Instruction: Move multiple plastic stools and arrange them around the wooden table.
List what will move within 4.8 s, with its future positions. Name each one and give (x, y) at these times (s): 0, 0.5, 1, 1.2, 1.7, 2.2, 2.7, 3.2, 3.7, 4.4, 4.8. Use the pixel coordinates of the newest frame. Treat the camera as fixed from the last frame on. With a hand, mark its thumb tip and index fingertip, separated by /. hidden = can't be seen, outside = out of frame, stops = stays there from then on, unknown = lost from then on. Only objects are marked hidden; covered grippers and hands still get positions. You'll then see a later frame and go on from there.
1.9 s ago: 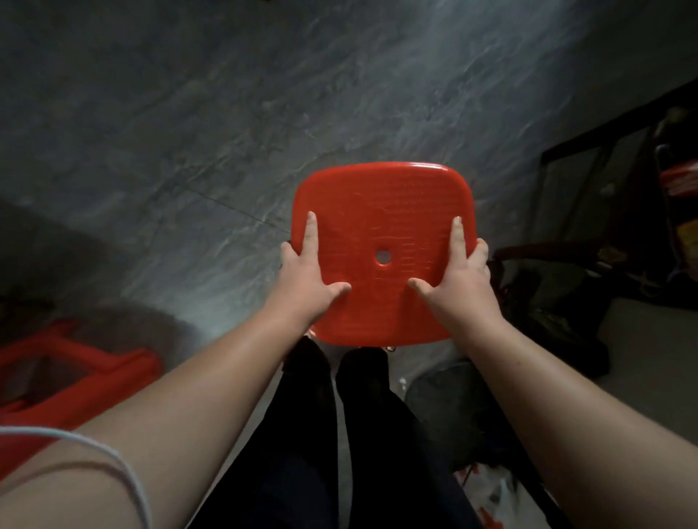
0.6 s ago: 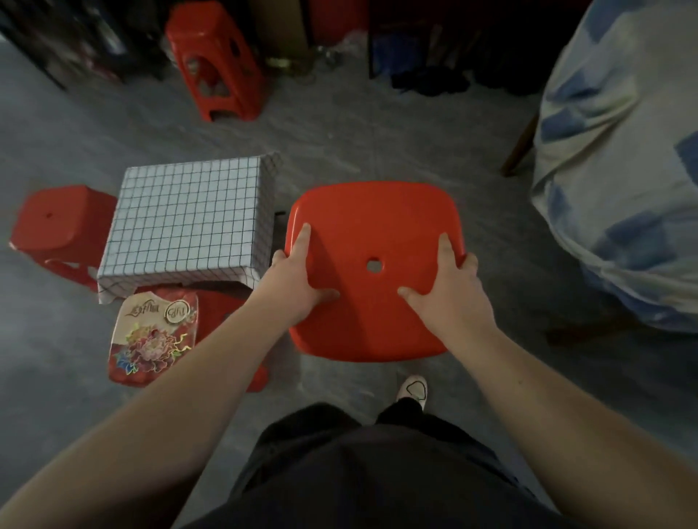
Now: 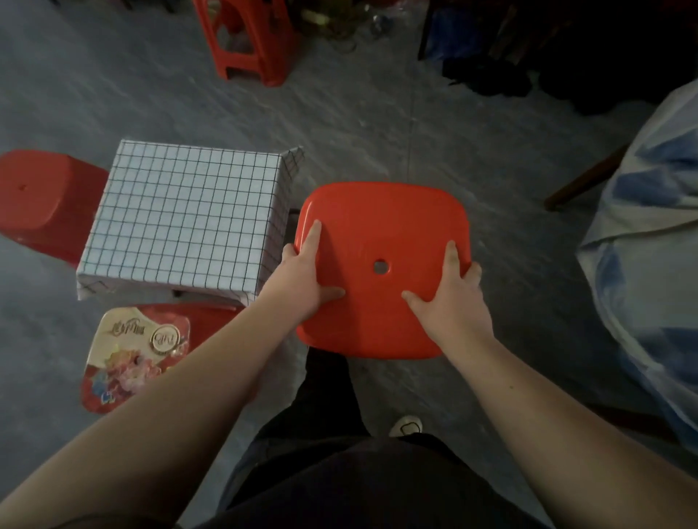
plain red plastic stool: (381, 267) (361, 265) (357, 268) (357, 268) (339, 260) stops
left hand: (343, 292)/(316, 218) (321, 238)/(306, 192) (320, 239)/(308, 202) (320, 239)/(308, 202) (298, 206)/(294, 179) (311, 169)/(298, 121) (506, 98)/(485, 39) (545, 38)/outside outside outside outside
right hand: (403, 289)/(455, 237) (360, 238)/(390, 208) (351, 240)/(376, 215) (352, 240)/(375, 214) (351, 214)/(361, 185) (387, 171)/(403, 123) (575, 114)/(595, 56) (617, 25)/outside outside outside outside

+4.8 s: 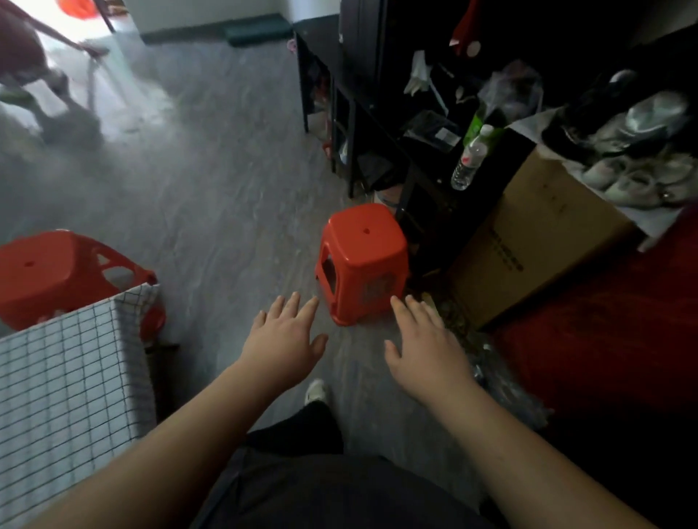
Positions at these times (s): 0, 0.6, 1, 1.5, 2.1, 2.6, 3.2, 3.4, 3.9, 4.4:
plain red plastic stool: (363, 256) (363, 256) (363, 256) (368, 256) (340, 269) (272, 317) (225, 353) (221, 346) (218, 340) (212, 341)
left hand: (327, 330)/(315, 290) (331, 189)/(325, 174) (343, 222)/(334, 208) (357, 244)/(333, 225) (328, 263)/(298, 244) (255, 324)/(217, 312) (199, 369)/(165, 355) (193, 363)/(163, 350) (189, 358)/(163, 350) (215, 357)/(178, 388)
right hand: (386, 334)/(398, 288) (376, 191)/(383, 174) (376, 217)/(379, 203) (382, 242)/(386, 216) (352, 251)/(353, 221) (284, 305)/(275, 272) (234, 351)/(229, 316) (229, 347)/(226, 313) (227, 339)/(224, 308) (211, 318)/(181, 313)

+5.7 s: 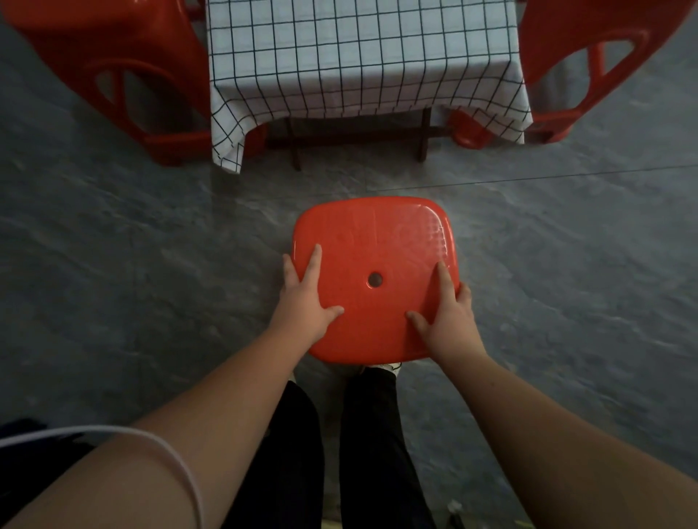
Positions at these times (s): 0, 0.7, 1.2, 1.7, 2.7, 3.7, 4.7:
plain red plastic stool: (375, 280) (376, 277) (376, 288) (306, 241) stops
left hand: (341, 310)/(317, 242) (341, 310)/(316, 244) (341, 319)/(317, 253) (275, 334)/(256, 279) unknown
right hand: (408, 313)/(443, 260) (409, 313)/(443, 263) (407, 326)/(441, 276) (425, 336)/(448, 285) unknown

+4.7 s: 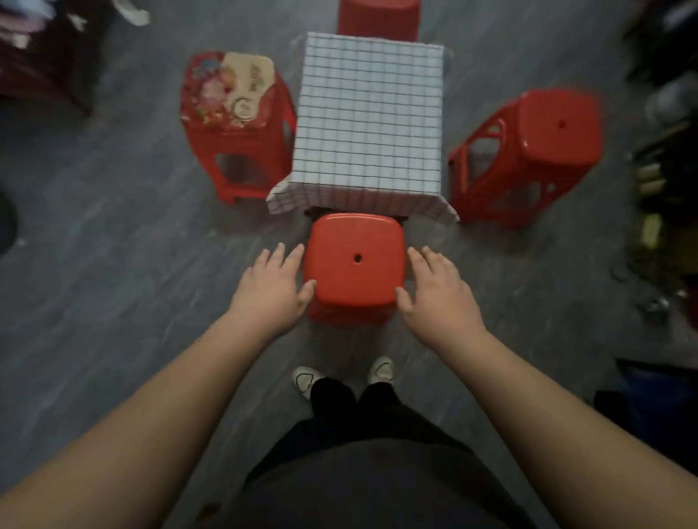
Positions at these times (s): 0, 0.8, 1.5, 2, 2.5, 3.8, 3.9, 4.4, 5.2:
plain red plastic stool: (356, 262) (360, 260) (357, 292) (359, 312) (358, 312) (331, 297) stops
left hand: (313, 279)/(296, 241) (335, 287)/(318, 250) (332, 314)/(318, 275) (332, 336)/(320, 297) (321, 328)/(315, 301) outside outside outside outside
right hand: (397, 285)/(415, 246) (376, 287)/(396, 259) (374, 320)/(395, 291) (376, 343)/(396, 313) (388, 342)/(392, 316) (19, 313)/(22, 250) outside outside outside

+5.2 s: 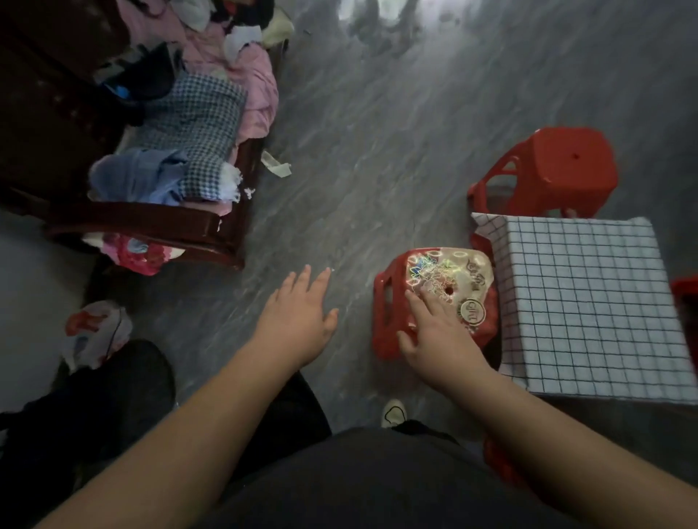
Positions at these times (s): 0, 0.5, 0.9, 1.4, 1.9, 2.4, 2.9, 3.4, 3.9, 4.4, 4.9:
red stool with floral seat: (445, 290) (445, 290) (445, 290) (445, 299) (444, 302) (421, 299) (383, 297) (380, 297) (380, 291) (374, 285) (374, 285)
left hand: (336, 307)/(324, 263) (317, 207)/(333, 177) (393, 229)/(413, 214) (421, 270)/(451, 256) (414, 274)/(451, 262) (388, 269)/(424, 259) (352, 266)/(388, 255) (349, 265)/(385, 254) (361, 243)/(383, 238) (318, 153)/(351, 140) (341, 56)/(366, 41)
right hand: (398, 328)/(409, 285) (362, 247)/(397, 232) (398, 287)/(430, 290) (425, 309)/(456, 322) (419, 302)/(452, 326) (390, 297)/(423, 322) (352, 294)/(382, 318) (349, 295)/(379, 319) (360, 292)/(379, 307) (317, 209)/(355, 218) (352, 96)/(390, 96)

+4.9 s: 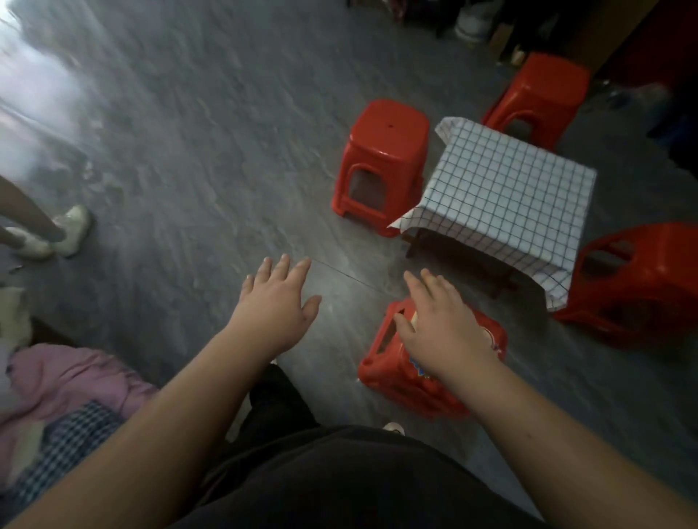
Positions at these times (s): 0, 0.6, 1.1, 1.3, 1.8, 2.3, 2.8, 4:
plain red plastic stool: (384, 155) (384, 155) (384, 155) (384, 155) (384, 155) (384, 155) (388, 156) (346, 138)
left hand: (318, 292)/(304, 251) (210, 126)/(207, 96) (288, 26)/(290, 5) outside outside (400, 48)/(424, 51) (375, 112)/(406, 112) (334, 92)/(362, 92)
right hand: (397, 308)/(411, 266) (273, 137)/(298, 109) (336, 50)/(358, 36) (361, 25)/(384, 14) (399, 17)/(425, 22) (375, 73)/(392, 90) (365, 128)/(384, 146) (320, 110)/(337, 125)

